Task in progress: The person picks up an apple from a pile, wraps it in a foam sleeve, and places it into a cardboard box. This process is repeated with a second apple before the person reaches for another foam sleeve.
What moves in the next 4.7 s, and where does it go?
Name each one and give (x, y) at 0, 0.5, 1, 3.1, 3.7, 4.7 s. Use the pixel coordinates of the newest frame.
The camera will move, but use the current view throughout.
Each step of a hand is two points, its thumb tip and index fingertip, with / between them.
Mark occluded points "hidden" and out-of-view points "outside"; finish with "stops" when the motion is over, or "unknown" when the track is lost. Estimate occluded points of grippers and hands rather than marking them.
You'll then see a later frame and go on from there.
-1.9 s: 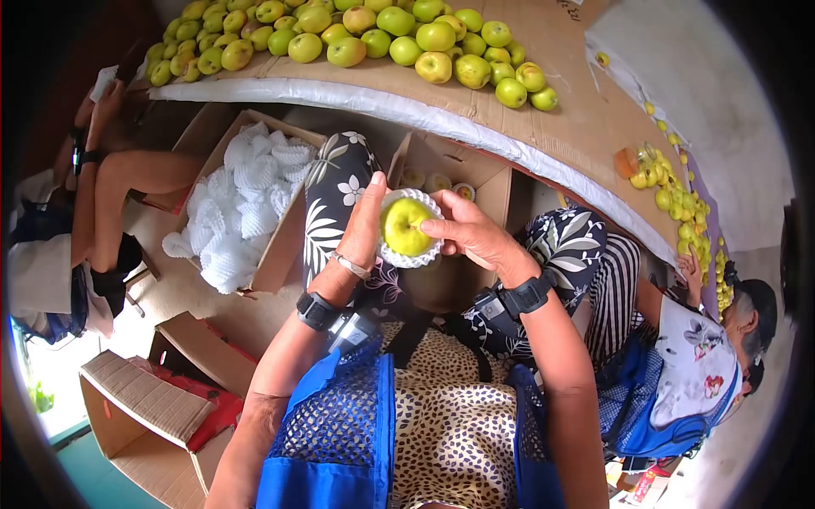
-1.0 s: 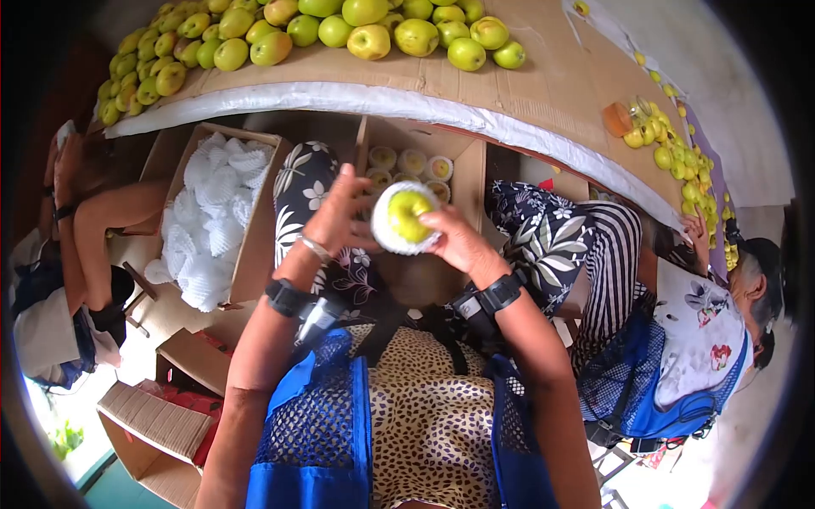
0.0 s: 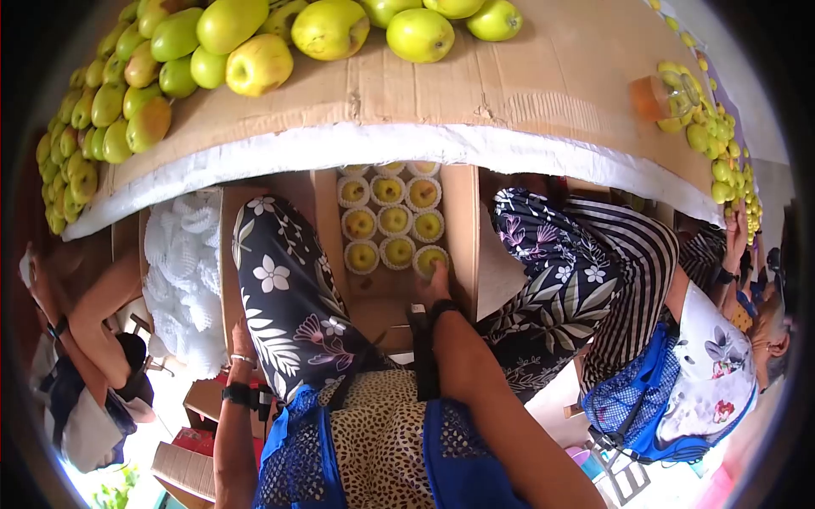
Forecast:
left hand: (245, 316)/(253, 311) (246, 335)/(263, 333) (247, 338)/(265, 336) (274, 343)/(271, 327) (195, 307)/(185, 302) (199, 283)/(186, 270)
right hand: (428, 262)/(428, 258) (426, 255)/(426, 253) (417, 258)/(419, 254) (412, 285)/(417, 276) (349, 332)/(348, 322) (365, 294)/(362, 280)

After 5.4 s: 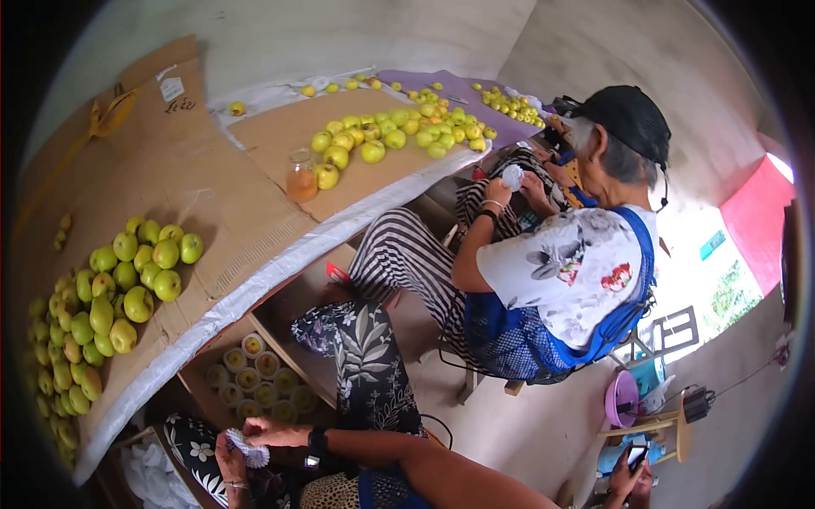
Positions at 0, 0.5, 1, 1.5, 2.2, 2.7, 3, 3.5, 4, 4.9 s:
white foam net sleeve: (248, 448) (249, 439) (255, 438) (251, 444) (256, 426) (249, 420) (258, 421) (257, 430) (246, 430) (253, 430)
left hand: (237, 444)/(233, 431) (237, 441)/(233, 433) (239, 440)/(234, 433) (230, 438)/(226, 431) (253, 439)/(240, 426) (253, 438)/(240, 429) (277, 447)/(261, 432) (235, 427)/(230, 414) (229, 428)/(223, 426) (224, 425)/(226, 428)
right hand: (248, 443)/(245, 438) (253, 428)/(252, 421) (253, 423)/(248, 415) (259, 446)/(258, 434) (262, 421)/(257, 405) (260, 433)/(253, 423) (265, 422)/(256, 412) (264, 429)/(255, 425) (257, 400)/(246, 411) (256, 403)/(258, 406)

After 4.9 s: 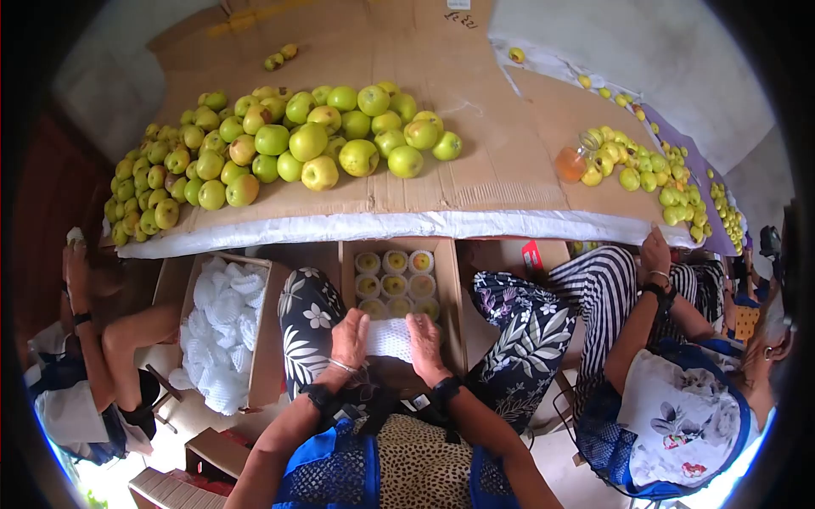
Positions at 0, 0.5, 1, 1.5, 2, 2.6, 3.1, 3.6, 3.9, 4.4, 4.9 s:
green apple: (308, 141) (308, 141) (312, 143) (331, 137) (420, 241) (425, 283) (439, 302) (466, 311) (459, 318) (441, 315) (428, 329)
white foam net sleeve: (388, 337) (382, 331) (375, 317) (366, 316) (344, 307) (351, 320) (351, 325) (350, 323) (360, 324) (365, 329) (385, 343)
left hand: (367, 316)/(365, 319) (355, 312)/(356, 312) (342, 306)/(348, 310) (335, 304)/(342, 308) (324, 304)/(331, 307) (315, 313)/(323, 313) (311, 311)/(321, 313) (317, 309)/(326, 313) (324, 310)/(333, 313) (328, 313)/(337, 318) (357, 326)/(363, 330)
right hand: (410, 317)/(408, 321) (408, 305)/(407, 314) (295, 165)/(319, 122) (299, 130)/(311, 125) (442, 233)/(395, 230) (413, 324)/(446, 261) (460, 318)/(445, 283) (497, 295)/(462, 293) (491, 294)/(447, 296) (466, 320)/(435, 304) (451, 325)/(418, 317)

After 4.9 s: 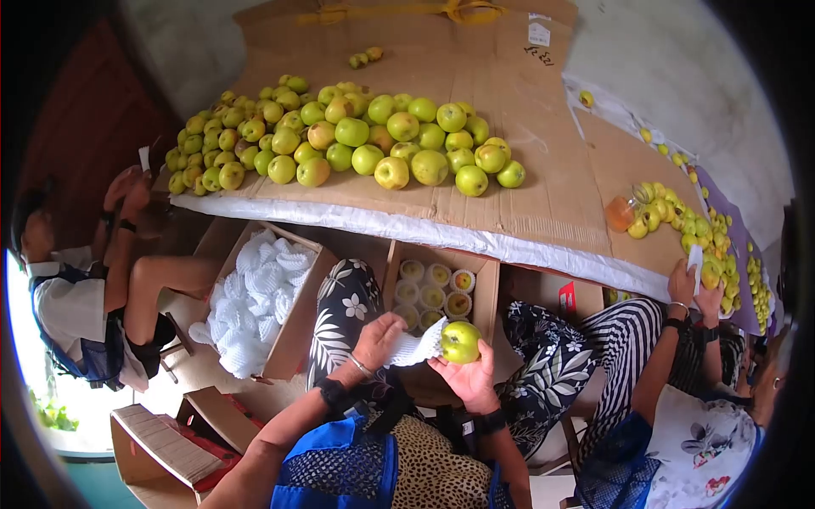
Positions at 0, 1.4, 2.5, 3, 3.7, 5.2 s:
green apple: (460, 341) (451, 347) (446, 340) (432, 326) (427, 329) (443, 328)
white foam net sleeve: (418, 344) (413, 349) (431, 317) (436, 317) (435, 318) (444, 323)
left hand: (395, 321)/(399, 326) (406, 339)/(401, 328) (427, 343)/(425, 337) (427, 333)/(417, 314) (423, 344)/(418, 313) (421, 333)/(428, 325)
right hand: (485, 338)/(455, 325) (461, 348)/(450, 330) (434, 353)/(458, 321) (436, 345)/(452, 324) (450, 335)/(451, 330) (436, 347)/(460, 316)

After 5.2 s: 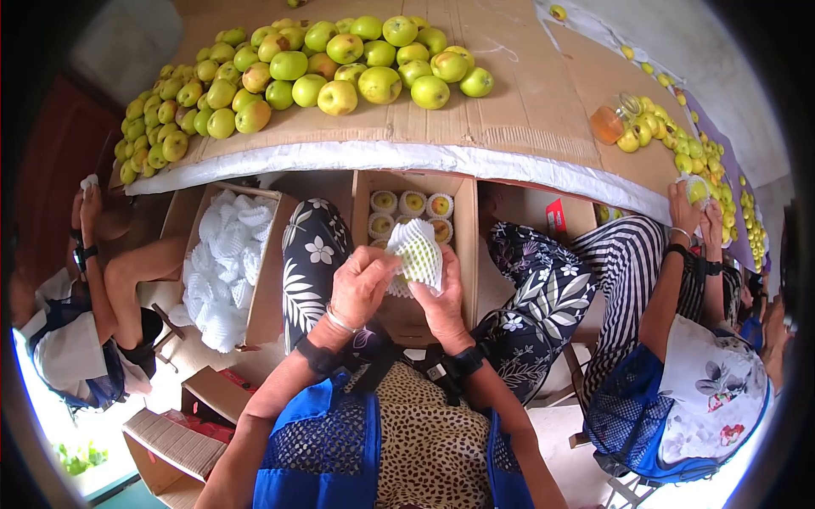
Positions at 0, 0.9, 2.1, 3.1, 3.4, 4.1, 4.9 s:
green apple: (415, 262) (406, 256) (388, 280) (382, 278) (381, 278) (379, 276) (381, 269)
white foam net sleeve: (415, 256) (414, 256) (396, 282) (385, 280) (384, 278) (379, 276) (384, 269)
left hand: (390, 271)/(396, 261) (429, 299)/(427, 288) (369, 250)/(395, 251) (357, 255)/(373, 248) (353, 244)/(385, 248) (356, 250)/(380, 250) (356, 245)/(373, 248)
right hand: (411, 284)/(435, 245) (415, 277)/(420, 252) (390, 289)/(404, 262) (377, 294)/(394, 253) (386, 293)/(396, 257) (392, 297)/(404, 263) (393, 287)/(399, 252)

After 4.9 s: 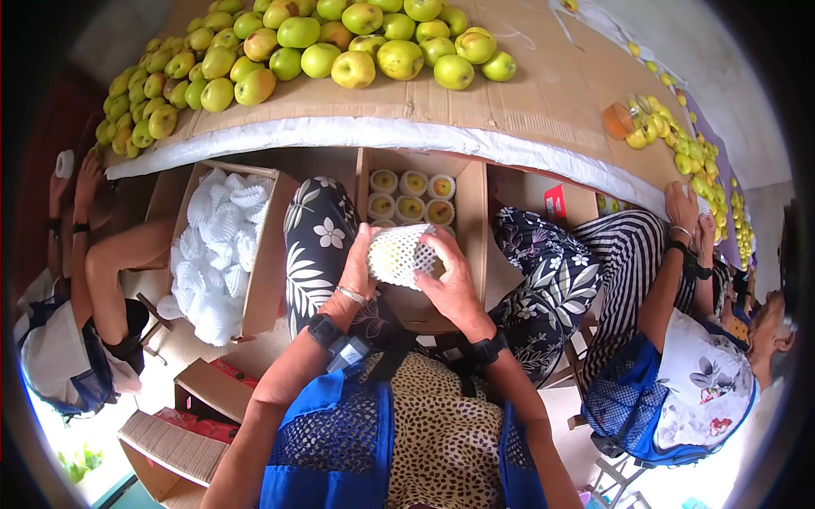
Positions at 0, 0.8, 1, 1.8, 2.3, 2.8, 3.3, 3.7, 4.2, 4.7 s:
green apple: (400, 256) (405, 271) (404, 272) (377, 250) (394, 256) (383, 245) (408, 256) (402, 252) (405, 255) (408, 261)
white foam net sleeve: (402, 256) (398, 273) (398, 273) (378, 255) (394, 263) (382, 255) (405, 259) (404, 255) (406, 258) (408, 262)
left hand: (371, 229)/(388, 232) (398, 255)/(407, 252) (389, 249)/(407, 236) (354, 232)/(386, 228) (371, 234)/(392, 238) (352, 231)/(381, 222) (376, 233)/(405, 232) (404, 258)/(396, 229) (410, 270)/(404, 232) (400, 254)/(403, 235)
right hand: (414, 275)/(422, 238) (399, 287)/(408, 248) (417, 270)/(417, 245) (417, 269)/(422, 250) (407, 274)/(414, 257) (405, 286)/(419, 268) (394, 278)/(433, 224) (401, 273)/(430, 217) (431, 237)/(417, 228) (430, 232)/(413, 232)

